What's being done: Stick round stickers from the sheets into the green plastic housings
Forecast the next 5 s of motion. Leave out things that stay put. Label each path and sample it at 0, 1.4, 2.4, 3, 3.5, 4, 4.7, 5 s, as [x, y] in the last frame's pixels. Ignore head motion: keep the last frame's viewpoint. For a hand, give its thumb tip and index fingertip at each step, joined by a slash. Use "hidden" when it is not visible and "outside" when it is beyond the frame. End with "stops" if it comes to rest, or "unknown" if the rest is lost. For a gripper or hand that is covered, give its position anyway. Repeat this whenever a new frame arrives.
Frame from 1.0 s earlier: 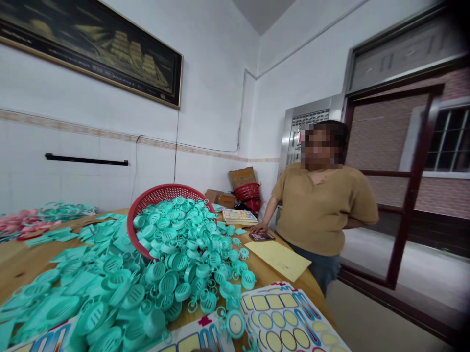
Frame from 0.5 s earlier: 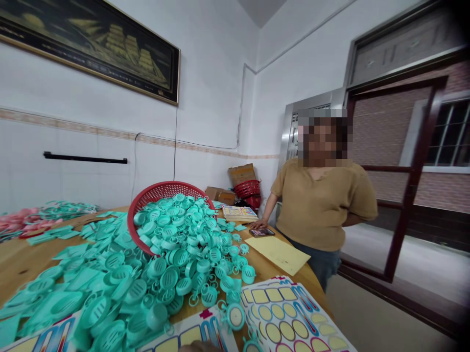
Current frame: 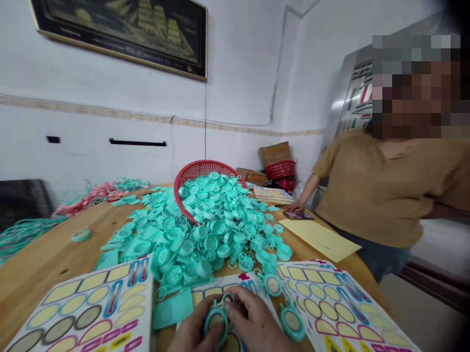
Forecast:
round green plastic housing with sticker: [216, 324] [218, 304] [216, 306] [218, 306] [219, 317] [222, 318] [217, 305] [220, 305]
left hand: [225, 316]/[227, 300] [219, 311]/[224, 288] [219, 316]/[226, 291] [218, 315]/[226, 292] [227, 315]/[225, 312] [226, 319]/[226, 301] [215, 308]/[215, 289] [213, 301]/[218, 292]
right hand: [228, 302]/[221, 298] [230, 293]/[232, 296] [229, 299]/[232, 300] [229, 294]/[231, 293] [227, 293]/[228, 291] [234, 292]/[231, 288] [224, 298]/[222, 288] [226, 295]/[223, 288]

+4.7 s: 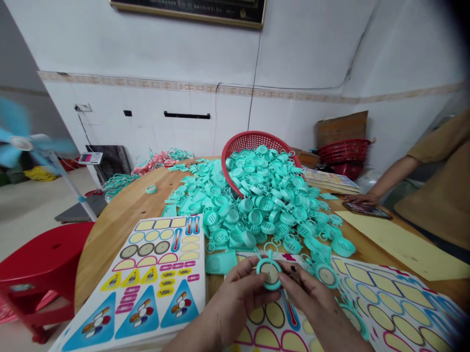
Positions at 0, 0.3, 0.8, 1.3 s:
left hand: [268, 276]/[265, 259] [265, 270]/[268, 262] [267, 272]/[276, 269] [267, 274]/[276, 272]

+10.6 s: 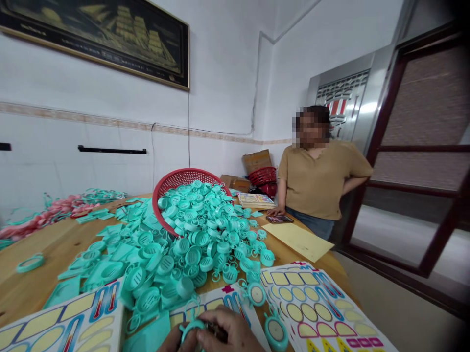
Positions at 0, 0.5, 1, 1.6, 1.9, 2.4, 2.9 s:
right hand: [199, 335]/[195, 324] [202, 329]/[196, 319] [202, 328]/[195, 319] [208, 317]/[203, 312] [209, 317]/[202, 308] [208, 317]/[203, 307] [203, 321]/[203, 311]

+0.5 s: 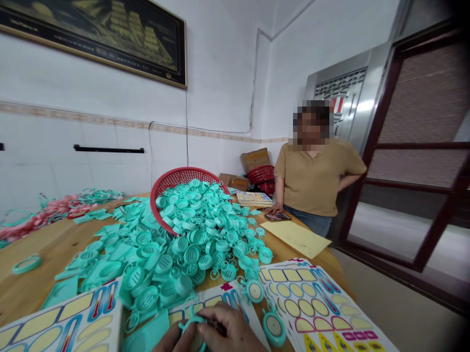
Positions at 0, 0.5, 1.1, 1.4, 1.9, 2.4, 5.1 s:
round green plastic housing with sticker: [193, 331] [193, 338] [200, 332] [200, 331] [198, 332] [194, 335] [149, 322]
right hand: [200, 327]/[194, 317] [200, 326]/[193, 318] [206, 315]/[201, 310] [207, 315]/[200, 307] [206, 315]/[201, 305] [201, 319]/[201, 309] unknown

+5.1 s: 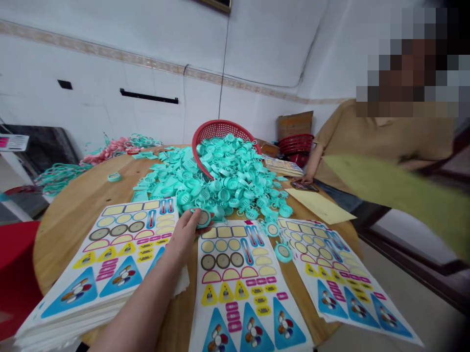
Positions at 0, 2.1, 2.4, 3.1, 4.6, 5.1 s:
round green plastic housing with sticker: [203, 219] [225, 237] [226, 237] [213, 222] stops
round dial sticker: [236, 259] [237, 262] [240, 257] [232, 219] [232, 233] [232, 234]
left hand: [204, 209]/[206, 213] [228, 229]/[226, 234] [224, 226]/[227, 230] [209, 212]/[220, 217] [208, 215]/[226, 218] [210, 216]/[226, 220]

